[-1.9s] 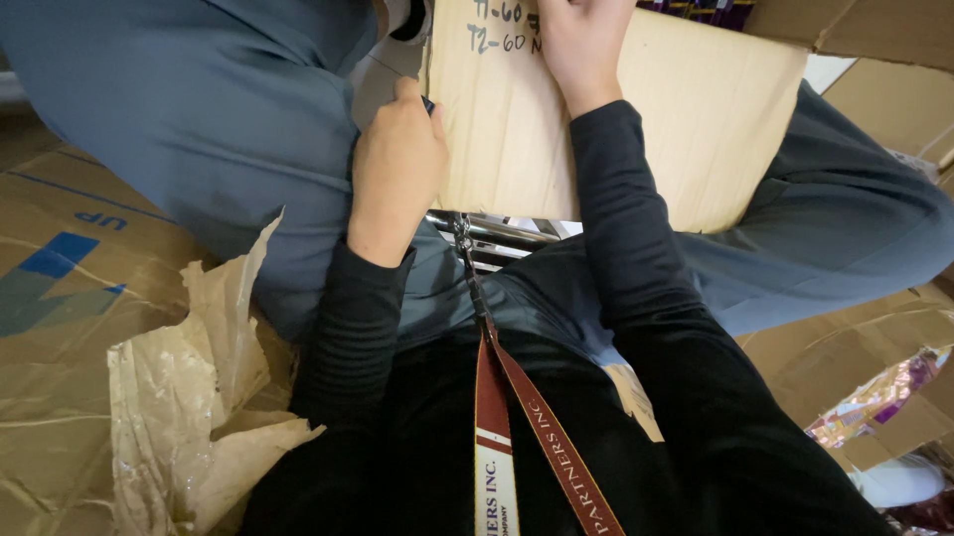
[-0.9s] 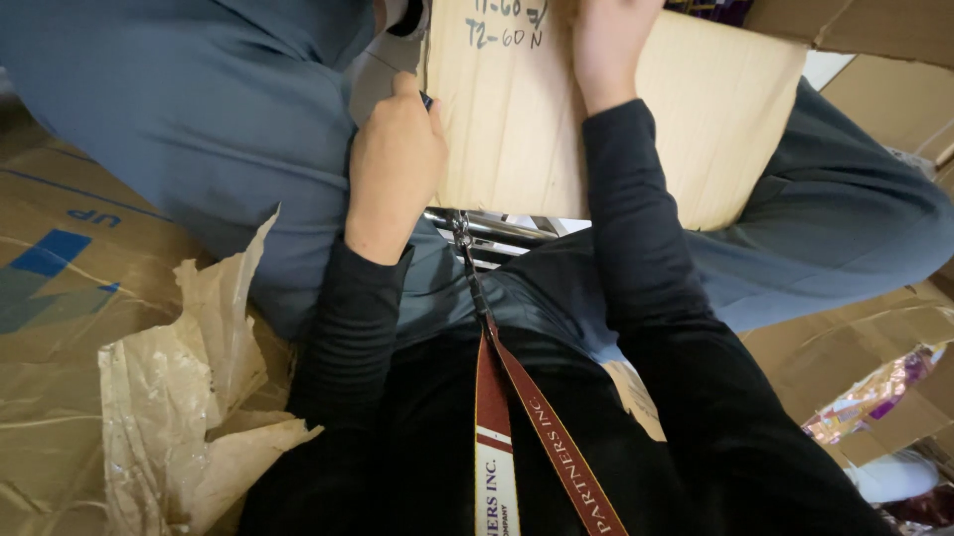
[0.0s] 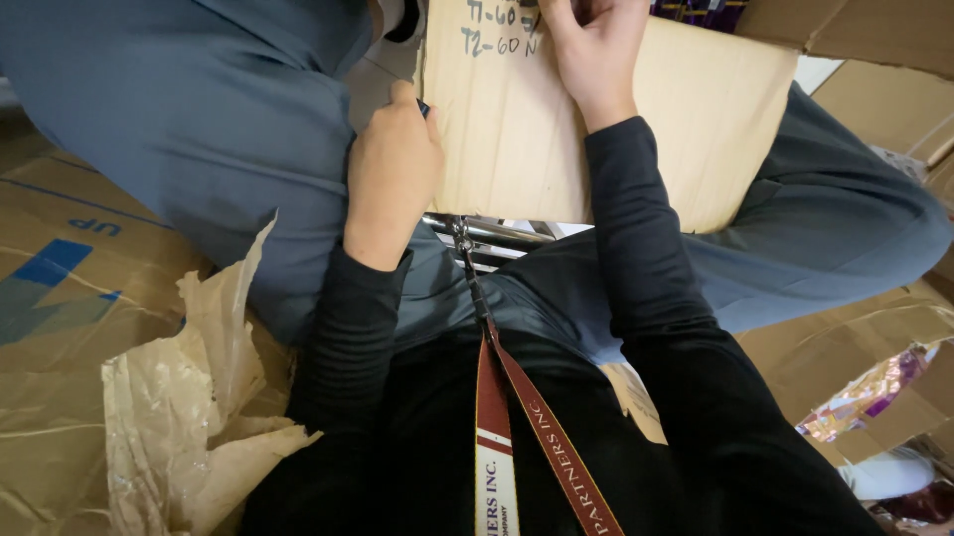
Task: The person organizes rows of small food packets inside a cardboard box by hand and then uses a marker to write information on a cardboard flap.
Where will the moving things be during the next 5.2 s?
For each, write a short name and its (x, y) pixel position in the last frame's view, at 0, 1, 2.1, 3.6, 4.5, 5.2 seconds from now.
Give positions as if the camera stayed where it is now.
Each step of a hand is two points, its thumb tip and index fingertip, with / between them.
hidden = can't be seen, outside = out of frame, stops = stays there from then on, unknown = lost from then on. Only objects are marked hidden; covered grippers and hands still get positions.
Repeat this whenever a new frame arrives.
lavender-barrel marker: hidden (563, 74) (558, 73) (677, 43) (682, 69) (618, 149)
black marker cap: (423, 109) (425, 111) (427, 109) (418, 105) (460, 88) (524, 149)
cardboard box with rows of purple packets: (617, 92) (616, 94) (609, 96) (673, 96) (715, 11) (715, 11)
left hand: (435, 110)/(412, 107) (437, 111)/(412, 110) (438, 112)/(414, 111) (436, 100)/(431, 61) (478, 92)/(465, 73) (539, 168)/(542, 133)
right hand: outside/(558, 2) (491, 72)/(500, 57) (488, 73)/(498, 58) (622, 32)/(634, 16) (653, 61)/(650, 35) (584, 161)/(580, 139)

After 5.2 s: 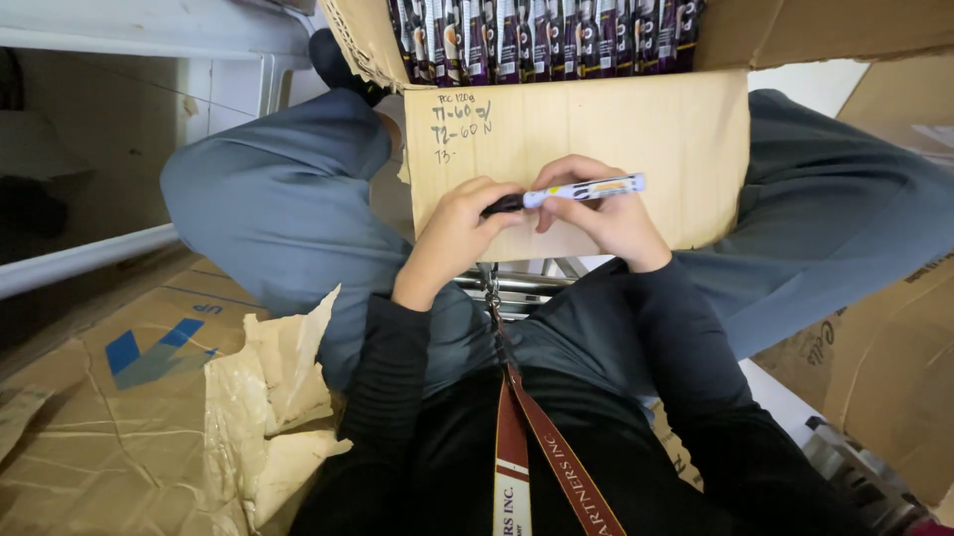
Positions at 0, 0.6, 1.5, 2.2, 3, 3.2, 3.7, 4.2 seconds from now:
lavender-barrel marker: (578, 191) (557, 175) (463, 180) (559, 239) hidden hidden hidden hidden
cardboard box with rows of purple packets: (566, 82) (566, 82) (566, 82) (566, 82) (566, 82) (566, 82) (566, 82) outside
left hand: (517, 218)/(516, 191) (516, 214)/(516, 201) (438, 211)/(447, 194) (532, 256)/(524, 246) unknown
right hand: (546, 205)/(541, 189) (523, 200)/(520, 193) (517, 208)/(508, 161) (664, 185)/(588, 141) unknown

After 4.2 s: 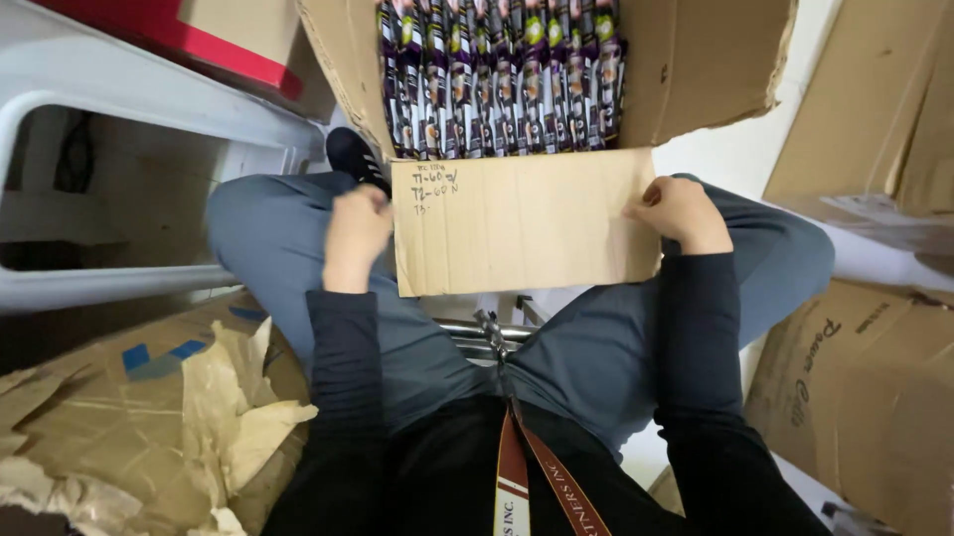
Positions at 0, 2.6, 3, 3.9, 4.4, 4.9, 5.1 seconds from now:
lavender-barrel marker: hidden hidden hidden hidden hidden (547, 253) (561, 267)
cardboard box with rows of purple packets: (514, 97) (516, 138) (511, 137) (508, 94) (505, 66) (472, 168) (472, 168)
right hand: (627, 211)/(648, 204) (757, 116)/(778, 137) (749, 105)/(769, 122) unknown

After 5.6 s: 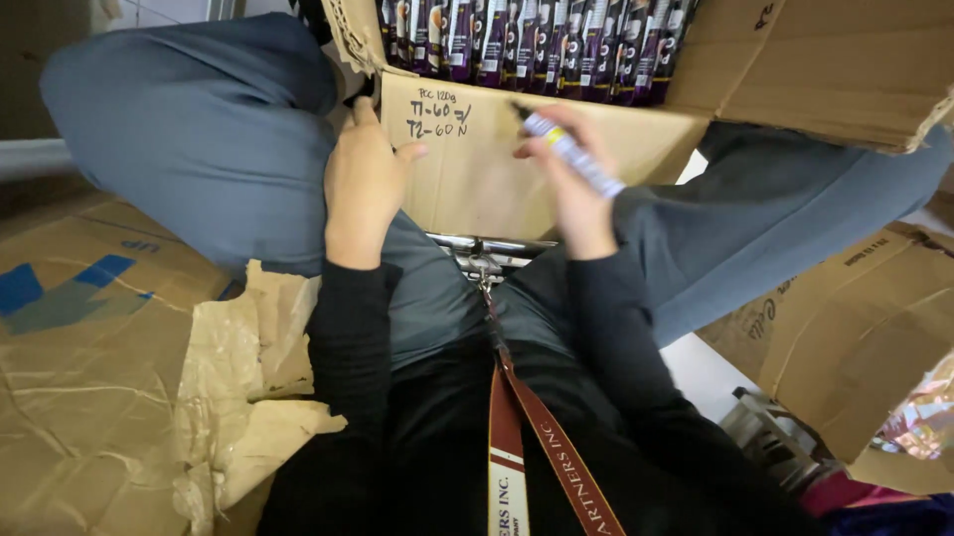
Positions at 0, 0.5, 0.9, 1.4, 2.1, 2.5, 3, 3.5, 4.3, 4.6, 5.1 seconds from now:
lavender-barrel marker: (568, 150) (505, 140) (499, 144) (505, 143) (505, 143) (509, 144) (510, 143) (509, 144) (514, 143) (515, 145) (522, 143)
cardboard box with rows of purple packets: (552, 67) (538, 44) (534, 42) (524, 44) (524, 48) stops
left hand: (422, 146)/(366, 98) (419, 149)/(370, 95) (417, 148)/(378, 100) (416, 148)/(378, 101) stops
right hand: (537, 146)/(544, 111) (473, 117)/(484, 97) (472, 116)/(482, 98) (475, 119)/(484, 102) (477, 120)/(486, 100) (481, 118)/(491, 99) (482, 117)/(492, 98) (483, 118)/(491, 100) (486, 119)/(496, 100) stops

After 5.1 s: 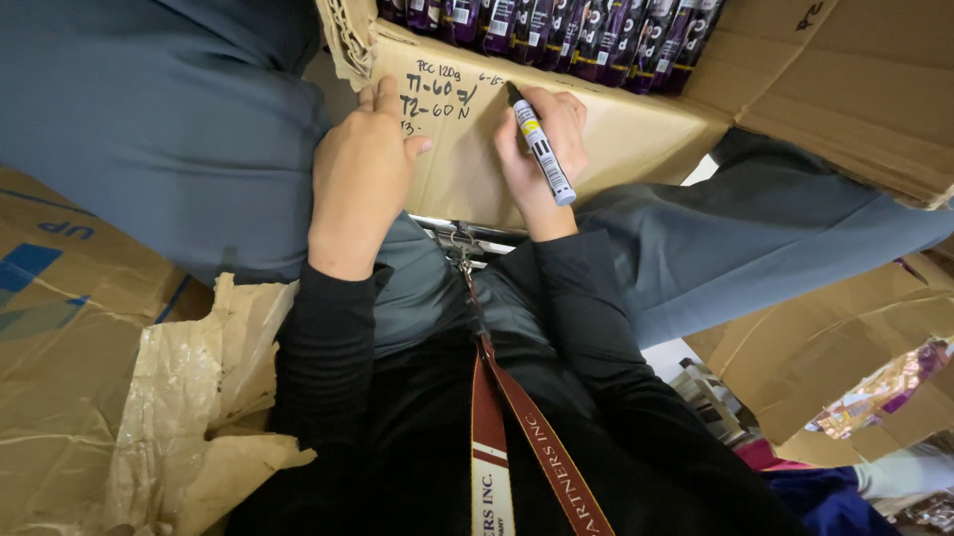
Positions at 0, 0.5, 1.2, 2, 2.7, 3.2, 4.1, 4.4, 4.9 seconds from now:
lavender-barrel marker: (541, 144) (544, 146) (557, 148) (562, 149) (554, 165) (552, 142) stops
left hand: (424, 143)/(381, 81) (424, 140)/(380, 80) (423, 140)/(382, 82) (424, 141)/(381, 80) (429, 141)/(392, 100) (437, 157)/(408, 141) stops
right hand: (510, 112)/(526, 94) (513, 111)/(527, 96) (526, 113)/(542, 97) (531, 114)/(546, 97) (510, 137)/(526, 116) (521, 110)/(537, 90) stops

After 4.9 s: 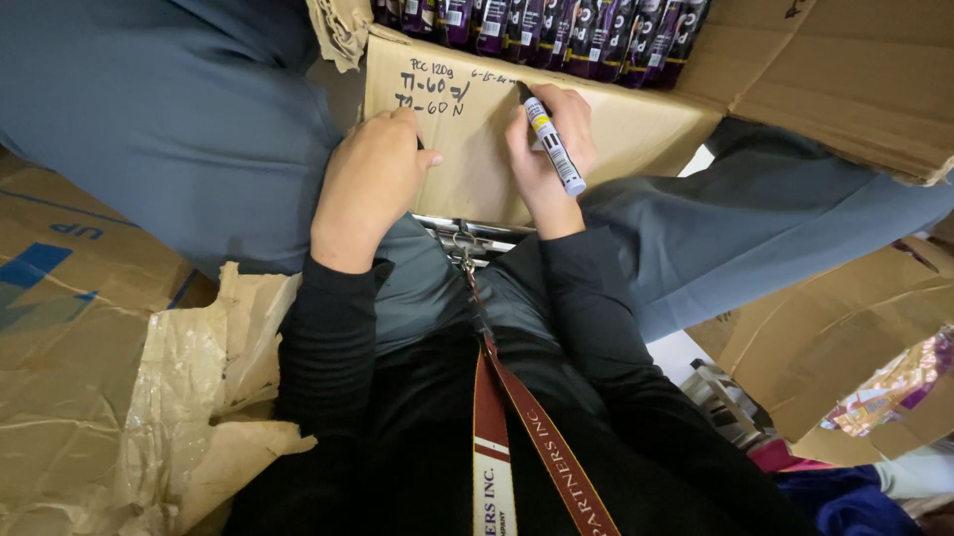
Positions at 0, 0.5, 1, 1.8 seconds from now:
lavender-barrel marker: (552, 141) (548, 160) (506, 170) (505, 163)
right hand: (523, 110)/(538, 92) (515, 127)/(528, 114) (474, 138)/(486, 121) (479, 127)/(492, 115)

